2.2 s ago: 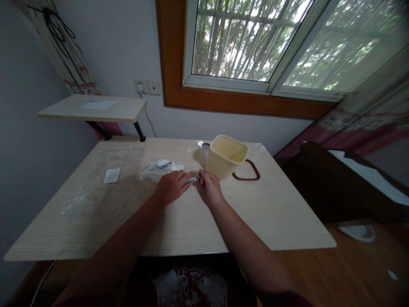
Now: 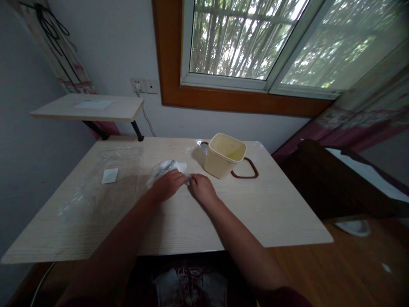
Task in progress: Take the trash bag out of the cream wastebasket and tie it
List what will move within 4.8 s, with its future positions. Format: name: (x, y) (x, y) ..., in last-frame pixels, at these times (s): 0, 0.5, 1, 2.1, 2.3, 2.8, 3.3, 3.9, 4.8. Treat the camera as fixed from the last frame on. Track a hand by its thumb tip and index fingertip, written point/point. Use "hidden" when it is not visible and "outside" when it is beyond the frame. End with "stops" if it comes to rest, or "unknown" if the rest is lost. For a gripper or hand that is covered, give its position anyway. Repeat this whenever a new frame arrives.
white plastic trash bag: (168, 169) (170, 167) (172, 166) (177, 165) (181, 166) stops
left hand: (186, 184)/(186, 183) (183, 181)/(187, 181) (184, 179)/(189, 177) (182, 178)/(184, 181) (181, 176)/(183, 178) (181, 174)/(178, 167) (187, 183)/(184, 181) (185, 184)/(183, 180) (186, 181)/(182, 179)
right hand: (192, 180)/(187, 182) (184, 184)/(185, 193) (187, 182)/(192, 191) (186, 179)/(186, 186) (186, 178)/(186, 185) (191, 175)/(189, 177) (191, 174)/(189, 177) (188, 181)/(188, 179) (187, 183)/(188, 177)

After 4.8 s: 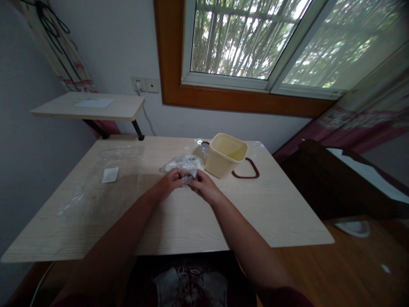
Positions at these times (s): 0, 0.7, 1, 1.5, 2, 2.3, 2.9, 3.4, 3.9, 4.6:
left hand: (187, 181)/(182, 178) (184, 175)/(184, 179) (189, 185)/(184, 181) (189, 185)/(183, 181) (184, 177)/(179, 174) (182, 178)/(176, 173) (179, 176)/(174, 171) (181, 179)/(175, 174) (183, 184)/(181, 177) (185, 183)/(183, 176)
right hand: (187, 183)/(189, 177) (188, 184)/(190, 178) (189, 185)/(191, 182) (188, 184)/(194, 182) (194, 175)/(195, 171) (190, 180)/(182, 174) (186, 180)/(182, 170) (184, 181)/(184, 178) (189, 181)/(189, 179) (188, 181)/(190, 180)

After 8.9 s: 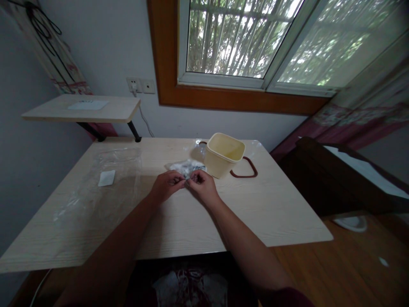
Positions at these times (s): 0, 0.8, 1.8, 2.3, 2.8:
left hand: (185, 182)/(184, 182) (181, 180)/(188, 173) (176, 177)/(179, 180) (173, 170)/(172, 178) (181, 179)/(179, 167)

